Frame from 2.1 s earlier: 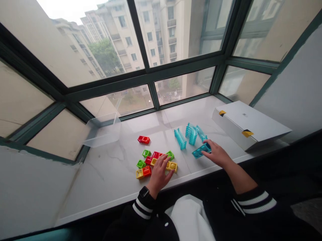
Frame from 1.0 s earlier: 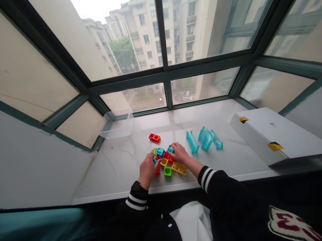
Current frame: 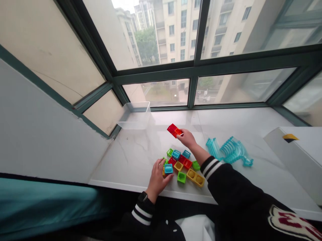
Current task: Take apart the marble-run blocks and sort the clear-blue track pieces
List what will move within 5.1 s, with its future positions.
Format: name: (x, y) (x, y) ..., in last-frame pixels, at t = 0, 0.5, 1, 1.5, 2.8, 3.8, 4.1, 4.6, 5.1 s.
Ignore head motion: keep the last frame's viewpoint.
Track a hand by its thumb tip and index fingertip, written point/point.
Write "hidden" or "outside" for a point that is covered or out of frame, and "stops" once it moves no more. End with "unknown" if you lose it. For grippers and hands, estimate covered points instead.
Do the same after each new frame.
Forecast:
red double block: (175, 131) (183, 166) (182, 162) (177, 159) (176, 159) (176, 159) (176, 161) (175, 162) (167, 164)
blue cube block: (169, 169) (170, 168) (172, 165) hidden (166, 165) (166, 165) (165, 167) (164, 169) (157, 169)
blue cube block: (186, 154) (186, 154) (186, 154) (186, 154) (186, 154) (186, 154) (183, 153) (179, 154) (172, 155)
blue cube block: (176, 154) (176, 154) (176, 154) (176, 154) (176, 154) (176, 154) (172, 158) (169, 159) (161, 159)
yellow double block: (196, 177) (196, 177) (188, 171) (188, 169) (184, 168) (183, 168) (183, 167) (183, 169) (174, 172)
green cube block: (182, 177) (182, 177) (182, 177) (182, 177) (182, 177) (182, 177) (178, 175) (176, 176) (167, 177)
green cube block: (196, 165) (194, 163) (191, 161) (189, 157) (187, 157) (187, 157) (186, 156) (181, 155) (175, 156)
yellow and red block: (167, 173) (167, 173) (167, 173) (167, 173) (167, 173) (167, 173) (166, 174) (164, 176) (160, 175)
left hand: (170, 173)/(165, 160) (170, 172)/(166, 161) (169, 163)/(164, 156) (176, 169)/(175, 160) (159, 152)/(157, 146) (159, 153)/(158, 153) (160, 153)/(160, 151) (157, 155)/(157, 151) (150, 159)/(149, 153)
right hand: (178, 137)/(178, 133) (189, 172)/(187, 159) (190, 165)/(190, 157) (191, 175)/(191, 167) (185, 160)/(187, 152) (185, 163)/(188, 152) (185, 163)/(187, 152) (182, 166)/(183, 153) (174, 168)/(176, 154)

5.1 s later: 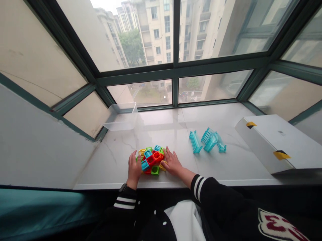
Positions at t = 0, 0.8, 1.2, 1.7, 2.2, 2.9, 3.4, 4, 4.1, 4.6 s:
straight clear-blue track pieces: (195, 142) (195, 142) (195, 142) (190, 149) (184, 157) (184, 156) (183, 156) (183, 155) (182, 155) (182, 159)
curved clear-blue track pieces: (209, 139) (209, 139) (209, 139) (209, 139) (209, 139) (209, 139) (208, 140) (193, 147) (189, 150) (188, 153)
left hand: (138, 156)/(137, 151) (184, 157)/(184, 154) (186, 146)/(187, 144) (185, 153)/(185, 151) unknown
right hand: (162, 162)/(163, 149) (203, 158)/(204, 151) (197, 153)/(200, 144) (191, 162)/(191, 151) (190, 167)/(188, 158) (191, 160)/(188, 150) (206, 131)/(211, 130) (191, 144)/(191, 143) (189, 147)/(189, 145) (190, 155)/(190, 151)

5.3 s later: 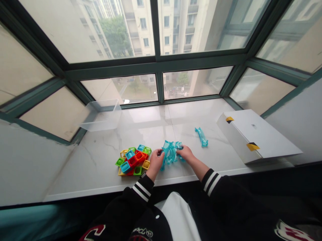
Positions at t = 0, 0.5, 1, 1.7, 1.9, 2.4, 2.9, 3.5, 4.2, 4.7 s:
straight clear-blue track pieces: (165, 157) (168, 155) (169, 154) (160, 156) (164, 155) (169, 153) (173, 157) (170, 160) (167, 163) (167, 163)
curved clear-blue track pieces: (173, 152) (182, 152) (182, 152) (169, 154) (173, 152) (177, 151) (181, 151) (172, 153) (173, 154) (174, 152)
left hand: (164, 152)/(162, 150) (166, 155)/(165, 151) (166, 154)/(166, 153) (157, 150)/(154, 146) (163, 151)/(160, 146) (165, 150)/(165, 145) (171, 155)/(171, 154) (170, 159)/(168, 150) (164, 152)/(164, 146) (161, 152)/(164, 145)
right hand: (177, 153)/(177, 150) (186, 154)/(186, 149) (184, 150)/(186, 146) (170, 152)/(165, 144) (175, 149)/(175, 142) (182, 148)/(183, 142) (183, 145)/(186, 143) (169, 144)/(164, 139) (172, 145)/(170, 139) (183, 151)/(180, 145)

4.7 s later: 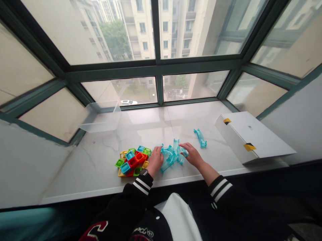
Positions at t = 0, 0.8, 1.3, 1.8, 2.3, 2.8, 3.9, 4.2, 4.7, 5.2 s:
curved clear-blue track pieces: (174, 153) (171, 153) (169, 154) (164, 155) (171, 154) (171, 154) (163, 157) (162, 157) (163, 157) (167, 154)
single clear-blue track piece: (200, 139) (200, 139) (200, 139) (200, 139) (200, 139) (193, 137) (175, 154) (171, 154) (167, 154) (175, 156)
left hand: (161, 153)/(163, 147) (169, 163)/(164, 148) (168, 162)/(164, 150) (163, 163)/(159, 152) (167, 161)/(162, 151) (165, 160)/(162, 152) (156, 155)/(149, 150) (155, 153)/(148, 149) (158, 152)/(151, 147) (159, 153)/(153, 147)
right hand: (183, 151)/(179, 146) (176, 158)/(177, 148) (174, 154)/(173, 152) (168, 157)/(168, 155) (187, 143)/(189, 136) (193, 143)/(195, 139) (179, 160)/(181, 155) (174, 160)/(176, 154) (171, 158)/(170, 153) unknown

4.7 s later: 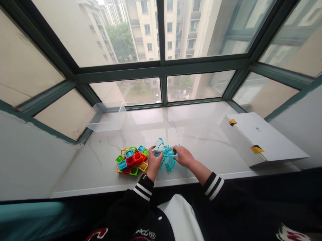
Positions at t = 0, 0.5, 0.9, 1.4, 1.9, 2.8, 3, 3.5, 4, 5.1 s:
straight clear-blue track pieces: hidden hidden hidden hidden (172, 172) (172, 172) (172, 172) (172, 172) (169, 165) (156, 168)
curved clear-blue track pieces: (167, 157) (170, 154) (175, 153) (175, 153) (177, 152) (174, 153) (173, 153) (171, 151) (169, 152) (166, 155)
single clear-blue track piece: (171, 154) (178, 156) (185, 158) (181, 157) (177, 155) hidden hidden hidden hidden hidden
left hand: (161, 152)/(155, 147) (162, 152)/(157, 146) (165, 154)/(161, 146) (166, 157)/(169, 144) (172, 156)/(172, 147) (158, 155)/(156, 148) (162, 158)/(159, 152) (170, 165)/(164, 151) (164, 158)/(160, 149) (156, 159)/(155, 153)

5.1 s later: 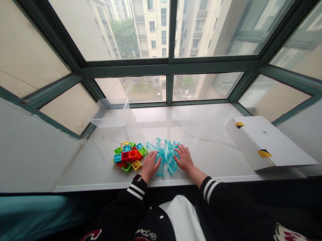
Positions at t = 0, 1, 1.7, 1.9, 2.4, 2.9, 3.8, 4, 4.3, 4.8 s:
straight clear-blue track pieces: (160, 167) (158, 164) (158, 163) (158, 163) (158, 163) (158, 163) (155, 160) stops
left hand: (160, 158)/(159, 152) (162, 148)/(161, 144) (154, 147)/(156, 143) (154, 159)/(153, 151) (153, 166)/(149, 157) (156, 167)/(154, 158) (156, 166)/(150, 158) (154, 166)/(147, 158) stops
right hand: (174, 156)/(174, 150) (172, 156)/(172, 148) (181, 157)/(180, 148) (186, 165)/(186, 155) (186, 165)/(184, 159) (176, 159)/(178, 148) (168, 158)/(167, 149) (181, 162)/(179, 153) (191, 169)/(188, 164) (190, 169)/(188, 163)

